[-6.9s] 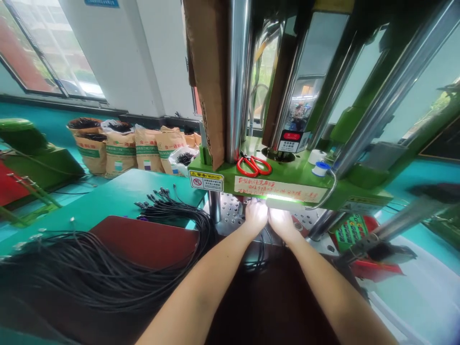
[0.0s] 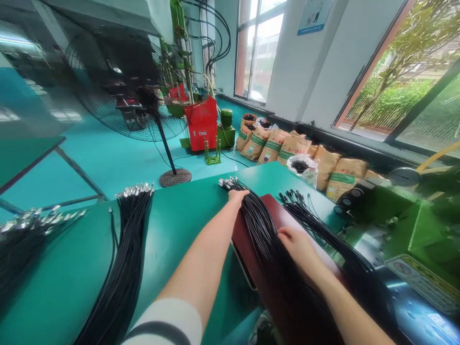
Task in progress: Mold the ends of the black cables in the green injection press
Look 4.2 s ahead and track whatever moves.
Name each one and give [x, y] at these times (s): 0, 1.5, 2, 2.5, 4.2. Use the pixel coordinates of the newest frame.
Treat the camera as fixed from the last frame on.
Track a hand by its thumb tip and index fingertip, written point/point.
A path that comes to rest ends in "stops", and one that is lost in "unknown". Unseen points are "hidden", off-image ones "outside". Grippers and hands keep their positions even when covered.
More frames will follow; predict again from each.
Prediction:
large bundle of black cables: [267, 240] [262, 230] [261, 230] [259, 230] [252, 228]
right hand: [281, 233]/[277, 237] [268, 189]/[264, 189] [267, 198]/[264, 200] [264, 206]/[261, 208] [276, 212]/[277, 201]

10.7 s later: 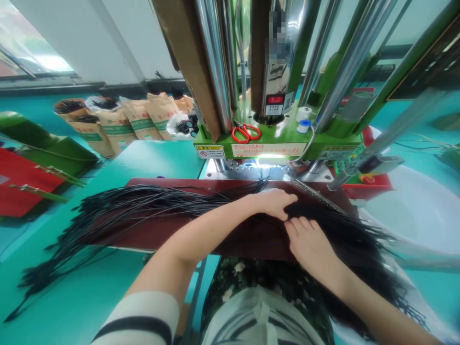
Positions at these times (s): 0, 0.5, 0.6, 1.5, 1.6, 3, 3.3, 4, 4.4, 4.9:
large bundle of black cables: [219, 201] [212, 200] [214, 201] [226, 205] [229, 207] [208, 199] stops
left hand: [286, 218]/[291, 208] [285, 216]/[295, 203] [283, 226]/[295, 211] [283, 238]/[291, 220] [283, 228]/[289, 217] [254, 252]/[248, 238] [229, 225]/[227, 215] [255, 264]/[250, 224] [244, 248]/[244, 249] [262, 267]/[262, 258]
right hand: [291, 234]/[285, 227] [299, 240]/[292, 240] [301, 241]/[293, 240] [310, 245]/[299, 236] [311, 246]/[299, 237] unknown

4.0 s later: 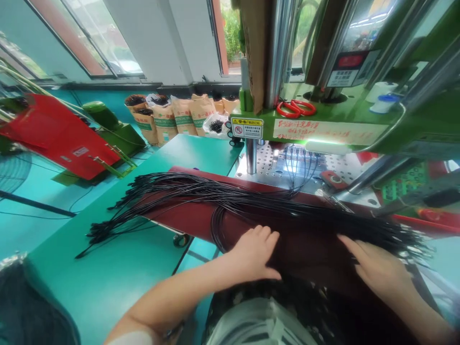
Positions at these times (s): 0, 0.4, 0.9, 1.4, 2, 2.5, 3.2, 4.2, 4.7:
single black cable with metal tip: hidden hidden [281, 260] [286, 250] [291, 240] [294, 257] [312, 259] [301, 234] hidden
left hand: [279, 276]/[277, 233] [269, 256]/[268, 256] [290, 282]/[288, 272] [259, 262]/[255, 265] [260, 283]/[285, 273] [275, 266]/[261, 272] [311, 289]/[293, 291] [299, 217]/[298, 219] [298, 249]/[313, 228]
right hand: [364, 257]/[342, 237] [376, 262]/[354, 243] [355, 270]/[330, 252] [359, 273]/[331, 249] [353, 262]/[325, 236] [346, 294]/[317, 265] [336, 278]/[317, 257] [299, 267]/[293, 262] [349, 294]/[345, 293]

